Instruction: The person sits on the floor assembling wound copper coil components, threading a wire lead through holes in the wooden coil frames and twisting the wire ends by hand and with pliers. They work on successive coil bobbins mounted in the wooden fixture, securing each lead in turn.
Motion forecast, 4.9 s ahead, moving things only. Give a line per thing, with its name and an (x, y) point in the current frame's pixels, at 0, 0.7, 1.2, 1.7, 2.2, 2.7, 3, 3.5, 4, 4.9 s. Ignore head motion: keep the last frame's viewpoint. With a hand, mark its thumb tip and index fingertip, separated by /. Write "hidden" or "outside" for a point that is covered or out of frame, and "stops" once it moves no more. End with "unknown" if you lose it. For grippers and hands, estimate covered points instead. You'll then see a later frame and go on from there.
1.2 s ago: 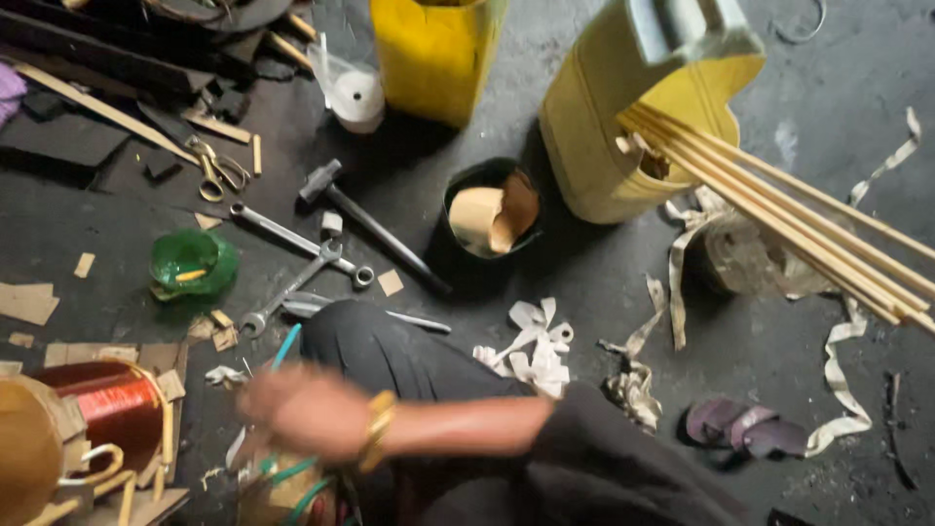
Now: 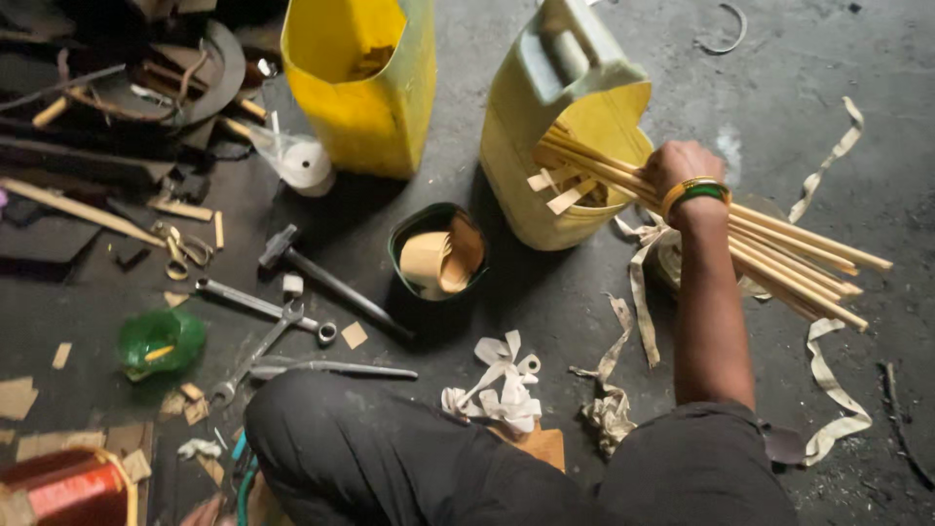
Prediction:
long tan sleeve tube: (723, 222) (336, 427) outside outside outside (280, 485) (368, 404) outside outside hidden
small teal-handled cutting pliers: (245, 489) (245, 489) (245, 489) outside outside outside (423, 476) outside outside outside
left hand: (240, 471)/(242, 452) outside outside outside outside outside (386, 491)/(401, 484) outside outside unknown
right hand: (653, 168)/(666, 176) (416, 359)/(397, 358) outside outside outside outside/(368, 524) (435, 481)/(429, 472) outside (111, 380)/(100, 385) unknown

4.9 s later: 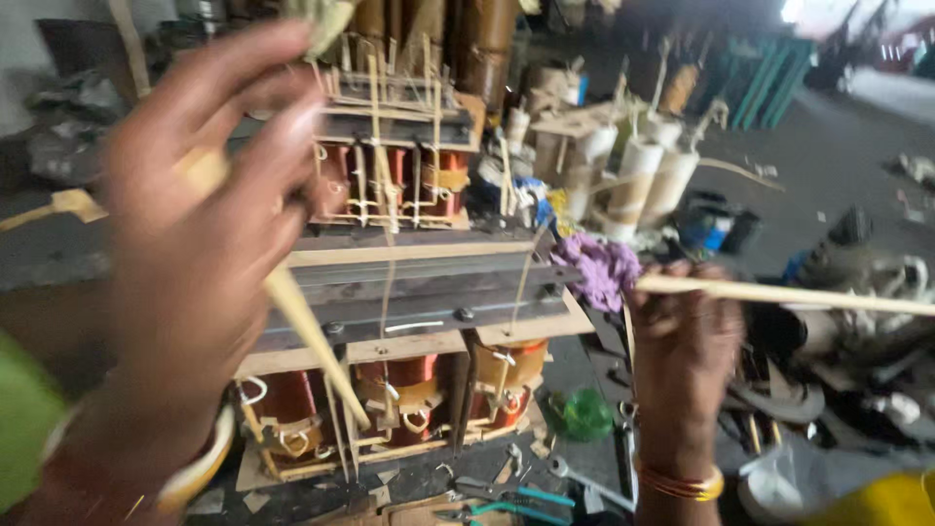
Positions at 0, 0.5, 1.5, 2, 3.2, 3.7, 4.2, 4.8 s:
long tan sleeve tube: (789, 297) (690, 209) (468, 13) (417, 79) (414, 268) (415, 277) (397, 283) (400, 296)
cut piece of tan sleeve tube: (292, 304) (313, 310) (337, 317) hidden outside (348, 509) hidden hidden
paper-covered wire lead: (390, 270) (396, 258) (408, 236) (414, 273) (400, 397) hidden hidden hidden
left hand: (305, 143)/(300, 81) outside (442, 116)/(468, 107) (432, 193)/(438, 181) (374, 410)/(373, 392) (399, 396)/(400, 382) (400, 394)/(401, 390) (407, 400)/(397, 392)
right hand: (706, 284)/(699, 264) outside outside (417, 108)/(404, 92) (393, 337)/(396, 328) (393, 314)/(400, 293) (382, 285)/(393, 276) (386, 320)/(391, 310)

